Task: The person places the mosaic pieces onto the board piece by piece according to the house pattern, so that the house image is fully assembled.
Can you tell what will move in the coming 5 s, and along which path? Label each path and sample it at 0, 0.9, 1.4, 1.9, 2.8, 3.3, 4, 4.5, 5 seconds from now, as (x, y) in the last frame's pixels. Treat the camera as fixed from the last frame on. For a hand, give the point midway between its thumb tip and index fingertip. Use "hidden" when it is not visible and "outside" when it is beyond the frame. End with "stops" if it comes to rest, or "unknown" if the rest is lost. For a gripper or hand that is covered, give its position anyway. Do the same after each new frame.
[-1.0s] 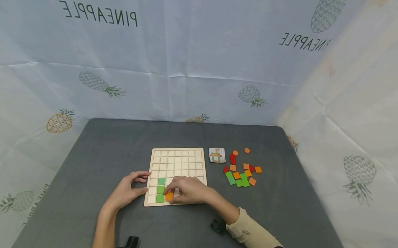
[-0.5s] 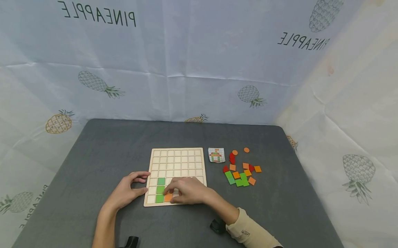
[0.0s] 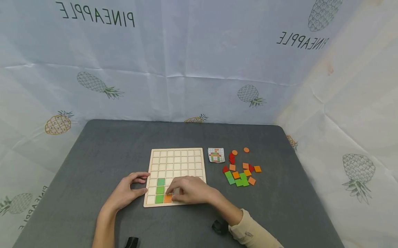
orange square tile: (233, 167) (233, 167) hidden hidden (232, 168) (233, 169) (232, 167) (220, 169) (208, 172)
right hand: (168, 200) (196, 177) (215, 170) (228, 167) (232, 171) (233, 172) (231, 170) (219, 173) (207, 176)

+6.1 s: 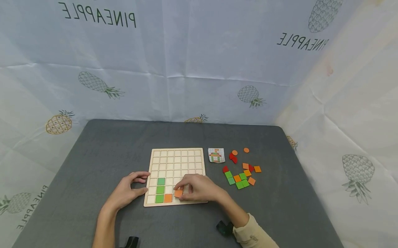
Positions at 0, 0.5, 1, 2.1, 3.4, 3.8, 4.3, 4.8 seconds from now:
right hand: (176, 198) (174, 201) (175, 203) (200, 178) (229, 178) stops

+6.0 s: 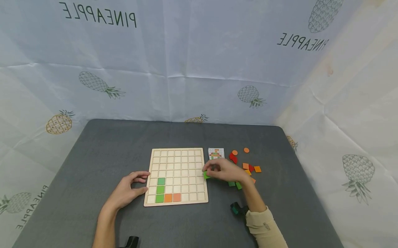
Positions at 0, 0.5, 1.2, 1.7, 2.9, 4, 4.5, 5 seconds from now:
green square tile: (206, 175) (194, 175) (184, 180) stops
right hand: (204, 175) (191, 174) (182, 180) (184, 180) (204, 175) (227, 182) (232, 186) (232, 187)

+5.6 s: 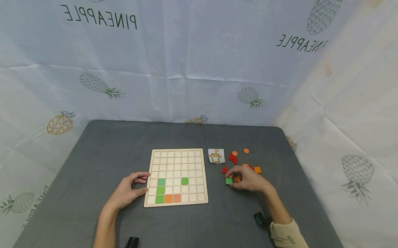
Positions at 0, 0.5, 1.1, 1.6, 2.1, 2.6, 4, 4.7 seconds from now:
green square tile: (229, 181) (220, 176) (202, 178) (192, 183) (185, 188) stops
right hand: (229, 185) (220, 180) (200, 181) (189, 188) (183, 192) (183, 193) (191, 187) (218, 178)

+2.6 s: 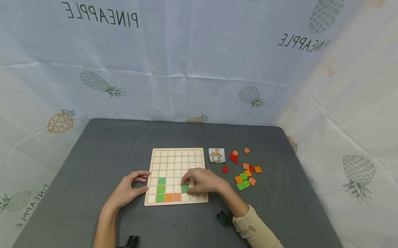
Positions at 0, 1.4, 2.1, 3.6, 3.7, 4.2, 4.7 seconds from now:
right hand: (184, 192) (192, 186) (218, 177) (246, 179) (245, 179) (243, 179) (236, 175)

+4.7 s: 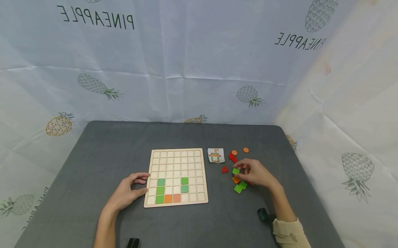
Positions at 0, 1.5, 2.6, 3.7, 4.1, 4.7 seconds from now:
green square tile: (236, 172) (193, 186) (185, 197) stops
right hand: (235, 175) (190, 191) (183, 200) (201, 185) (213, 178) (235, 169)

